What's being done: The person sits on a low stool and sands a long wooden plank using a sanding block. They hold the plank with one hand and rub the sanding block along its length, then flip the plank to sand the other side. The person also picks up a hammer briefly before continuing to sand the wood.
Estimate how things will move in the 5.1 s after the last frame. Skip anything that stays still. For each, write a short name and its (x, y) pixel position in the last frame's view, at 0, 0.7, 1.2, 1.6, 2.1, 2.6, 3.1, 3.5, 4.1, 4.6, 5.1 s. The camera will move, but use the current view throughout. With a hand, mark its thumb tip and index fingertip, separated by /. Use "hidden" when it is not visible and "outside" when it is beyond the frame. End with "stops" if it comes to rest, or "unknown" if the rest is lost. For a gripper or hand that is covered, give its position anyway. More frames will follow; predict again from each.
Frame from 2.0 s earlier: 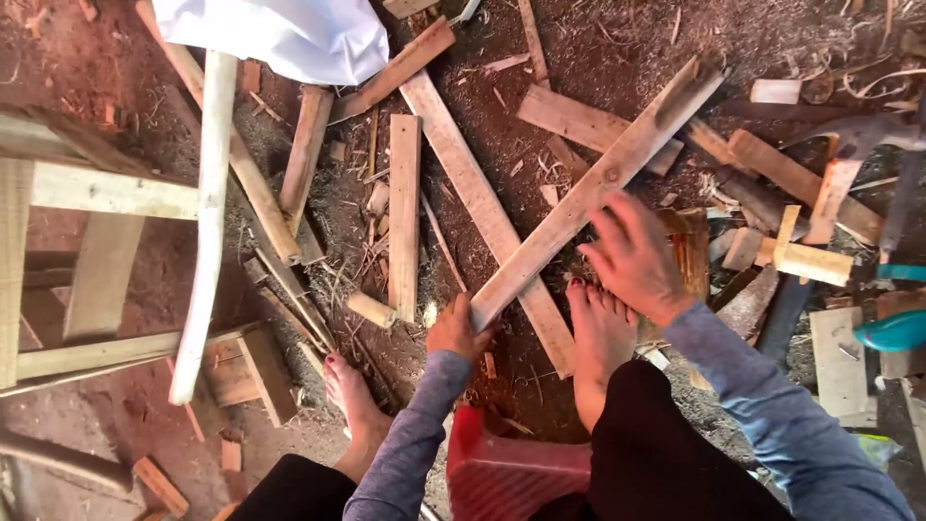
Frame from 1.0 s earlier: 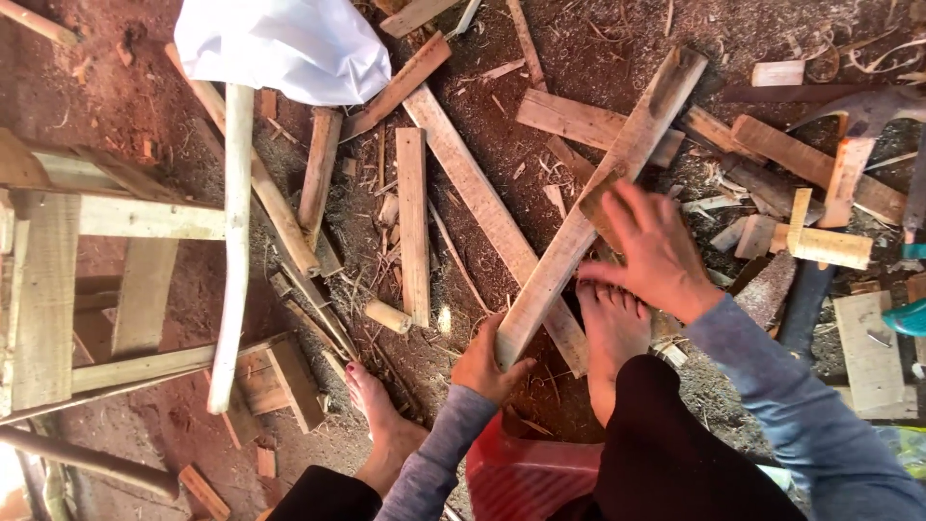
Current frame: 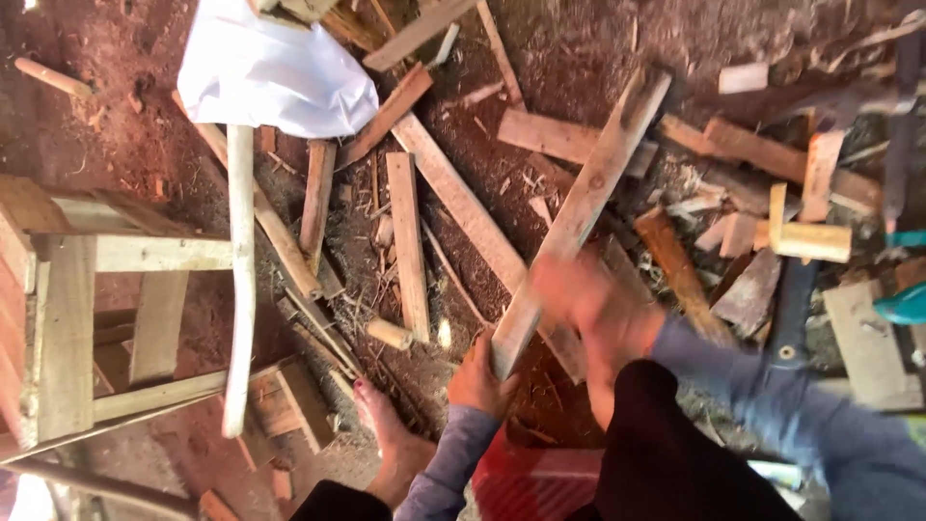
long wooden plank: (580, 220) (575, 225) (574, 224) (573, 231) (576, 223) (580, 232) (587, 220) (587, 223) (585, 227) (567, 278) (535, 281)
brown sandpaper block: (550, 284) (590, 202) (535, 285) (594, 189) (609, 141) (548, 265) (528, 327) (522, 334) (605, 177) (599, 209) (561, 221)
left hand: (519, 377)/(491, 330) (518, 374)/(493, 337) (512, 376)/(491, 340) (511, 377)/(491, 342) (509, 379)/(493, 342) (517, 381)/(497, 346) (528, 381)/(506, 349) (520, 388)/(502, 346) (514, 384)/(495, 346) (515, 410)/(544, 434) (460, 389)/(481, 368)
right hand: (597, 423)/(582, 318) (597, 204)/(584, 201) (549, 297)/(530, 282) (606, 217)/(580, 191) (614, 149)/(618, 163) (559, 260)/(548, 264) (566, 268)/(561, 243) (530, 336)/(551, 335) (593, 202)/(581, 186) (602, 243)/(591, 220) (564, 256)/(550, 247)

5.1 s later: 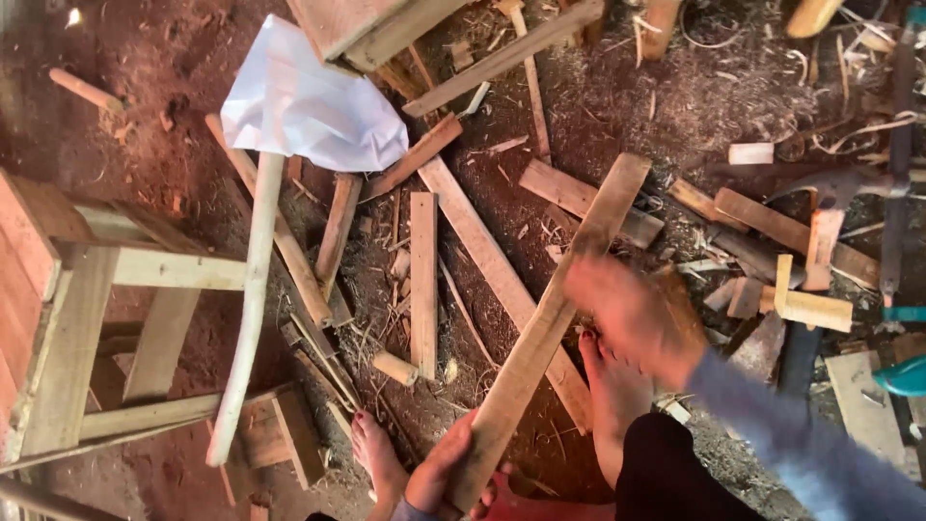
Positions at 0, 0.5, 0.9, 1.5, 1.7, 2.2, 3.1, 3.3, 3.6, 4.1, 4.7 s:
long wooden plank: (550, 326) (533, 307) (526, 312) (524, 300) (529, 302) (530, 296) (530, 295) (526, 304) (525, 298) (446, 254) (464, 178)
brown sandpaper block: (579, 269) (564, 279) (612, 194) (612, 168) (502, 339) (493, 362) (528, 304) (620, 185) (552, 249) (651, 244) (676, 289)
left hand: (474, 431)/(493, 410) (446, 417)/(448, 388) (442, 416)/(453, 392) (438, 407)/(450, 391) (438, 410)/(451, 394) (439, 406)/(450, 392) (437, 402)/(448, 389) (436, 405)/(447, 392) (423, 406)/(438, 387) (489, 434)/(450, 385) (555, 298)/(545, 270)
right hand: (581, 303)/(567, 293) (577, 279)/(554, 276) (634, 220)/(606, 194) (615, 196)/(604, 191) (510, 327)/(509, 334) (539, 358)/(521, 344) (543, 320)/(530, 308) (613, 222)/(606, 217) (546, 263)/(539, 264) (647, 240)/(643, 232) (605, 374)/(595, 335)

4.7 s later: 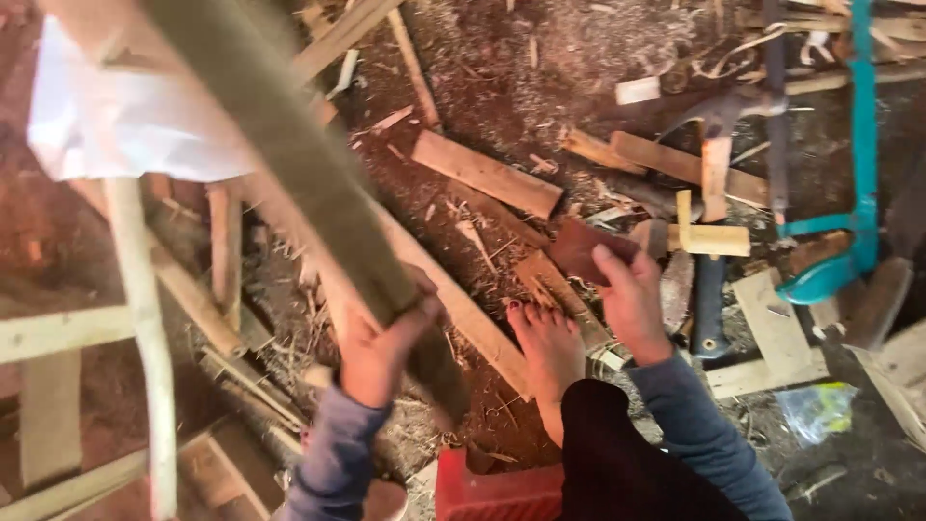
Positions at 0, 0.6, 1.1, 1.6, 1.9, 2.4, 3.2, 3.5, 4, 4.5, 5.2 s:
long wooden plank: (311, 188) (470, 342) (460, 340) (446, 355) (431, 413) (425, 426) (413, 382) (419, 365) (406, 372) (421, 367) (416, 343)
brown sandpaper block: (587, 252) (488, 336) (477, 280) (480, 228) (477, 227) (460, 269) (452, 174) (437, 325) (437, 313) (436, 276) (420, 385)
left hand: (444, 303)/(430, 273) (471, 479)/(465, 433) (454, 484)/(450, 445) (411, 515)/(427, 459) outside/(420, 498) (393, 513)/(434, 504) (375, 486)/(412, 475) (384, 480)/(413, 466) (363, 496)/(399, 463) (370, 491)/(399, 455) (362, 477)/(394, 447)
right hand: (532, 350)/(517, 313) (496, 399)/(481, 349) (484, 287)/(466, 268) (493, 252)/(468, 232) (480, 247)/(468, 262) (462, 283)/(451, 276) (453, 185)/(455, 187) (453, 326)/(427, 314) (456, 334)/(436, 319) (436, 294)/(443, 308) (441, 387)/(435, 392)

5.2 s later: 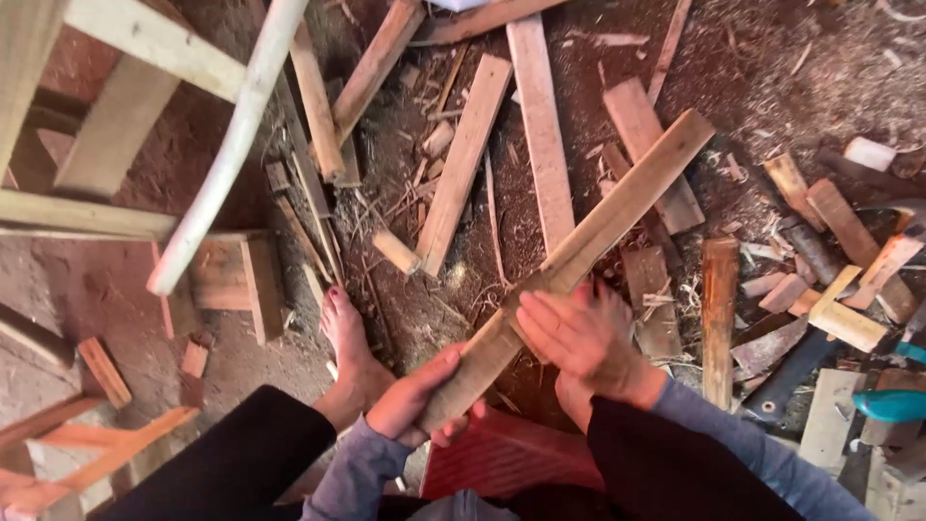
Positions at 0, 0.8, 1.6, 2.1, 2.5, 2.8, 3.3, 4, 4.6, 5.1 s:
long wooden plank: (567, 269) (566, 273) (574, 276) (589, 262) (582, 271) (577, 267) (580, 269) (580, 257) (595, 246) (610, 239)
brown sandpaper block: (527, 308) (766, 181) (564, 305) (551, 297) (669, 205) (715, 164) (728, 176) (560, 273) (506, 317) (527, 305)
left hand: (458, 360)/(485, 349) (475, 387)/(476, 340) (470, 383)/(460, 332) (465, 382)/(461, 331) (469, 390)/(462, 332) (465, 385)/(459, 338) (457, 375)/(452, 332) (464, 361)/(449, 321) (474, 359)/(466, 316) (487, 362)/(474, 322)
right hand: (551, 321)/(535, 322) (744, 190)/(744, 169) (573, 319)/(571, 308) (628, 355)/(586, 346) (663, 196)/(652, 250) (694, 191)/(683, 175) (704, 185)/(699, 211) (573, 291)/(563, 273) (510, 335)/(494, 323) (554, 351)/(537, 309)

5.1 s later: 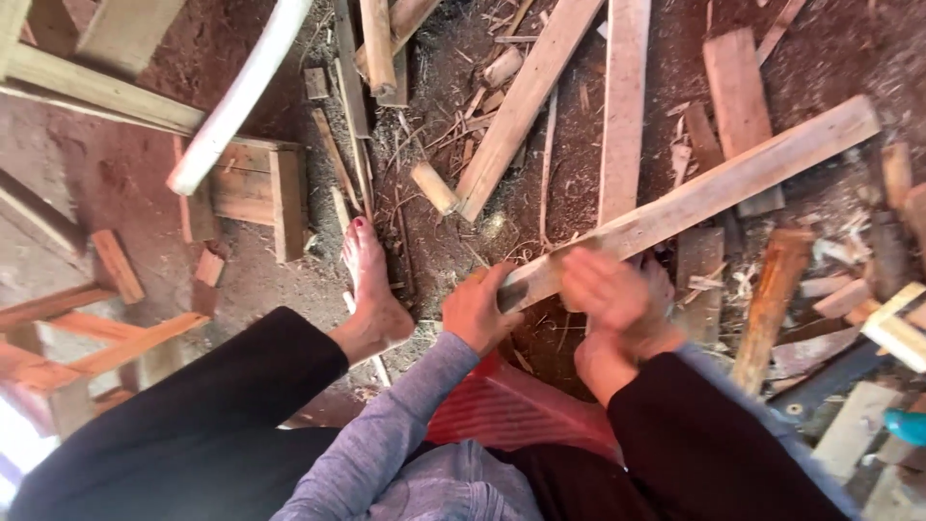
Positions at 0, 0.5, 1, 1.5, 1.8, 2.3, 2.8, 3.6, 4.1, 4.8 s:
long wooden plank: (683, 205) (682, 210) (681, 203) (681, 211) (681, 206) (686, 206) (687, 209) (691, 202) (708, 217) (677, 232)
brown sandpaper block: (574, 262) (575, 279) (601, 257) (644, 228) (856, 120) (854, 126) (828, 132) (671, 214) outside (744, 181)
left hand: (520, 313)/(514, 270) (517, 312)/(512, 275) (517, 309)/(513, 267) (514, 317)/(511, 273) (519, 317)/(511, 277) (526, 315)/(513, 278) (526, 313)/(528, 261) (518, 309)/(524, 261) (563, 340)/(559, 305) (551, 312)/(569, 296)
right hand: (596, 313)/(584, 268) (595, 305)/(585, 287) (665, 254)/(659, 227) (666, 241)/(663, 235) (813, 162)/(808, 172) (832, 149)/(839, 125) (802, 168)/(812, 136) (686, 231)/(675, 204) outside (734, 201)/(722, 209)

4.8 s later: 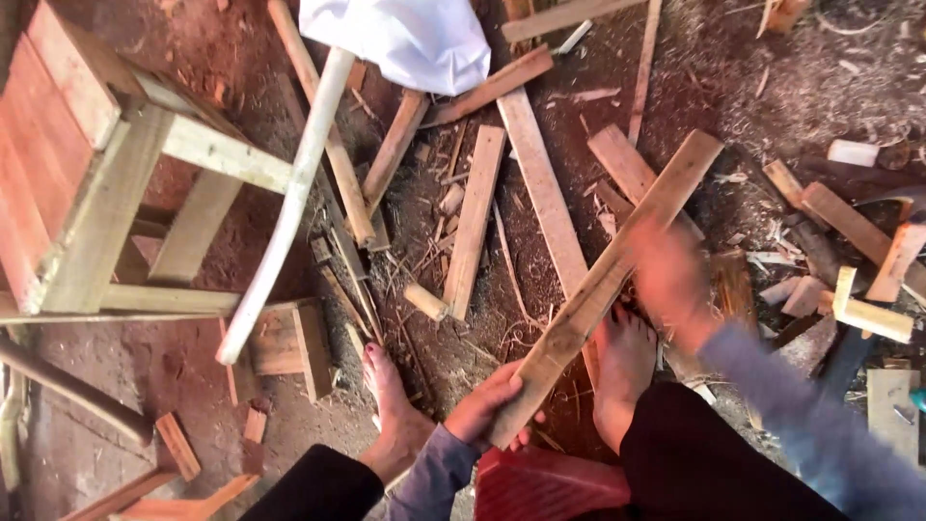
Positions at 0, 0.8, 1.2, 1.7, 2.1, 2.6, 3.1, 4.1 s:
long wooden plank: (603, 287) (606, 275) (607, 273) (609, 270) (577, 278) (636, 271) (844, 446) (736, 282)
brown sandpaper block: (644, 232) (651, 219) (584, 301) (583, 310) (724, 135) (726, 372) (753, 301) (723, 228)
left hand: (523, 383)/(543, 365) (519, 375)/(542, 362) (518, 371)/(539, 360) (514, 363)/(537, 356) (409, 347)/(495, 337) (441, 296)/(484, 293) outside/(691, 447) (610, 366)/(609, 361)
right hand: (644, 249)/(640, 257) (642, 238)/(634, 236) (602, 326)/(582, 302) (606, 344)/(603, 321) (719, 145)/(722, 154) (728, 369)/(722, 363) (739, 304)/(726, 304) (717, 251)/(698, 232)

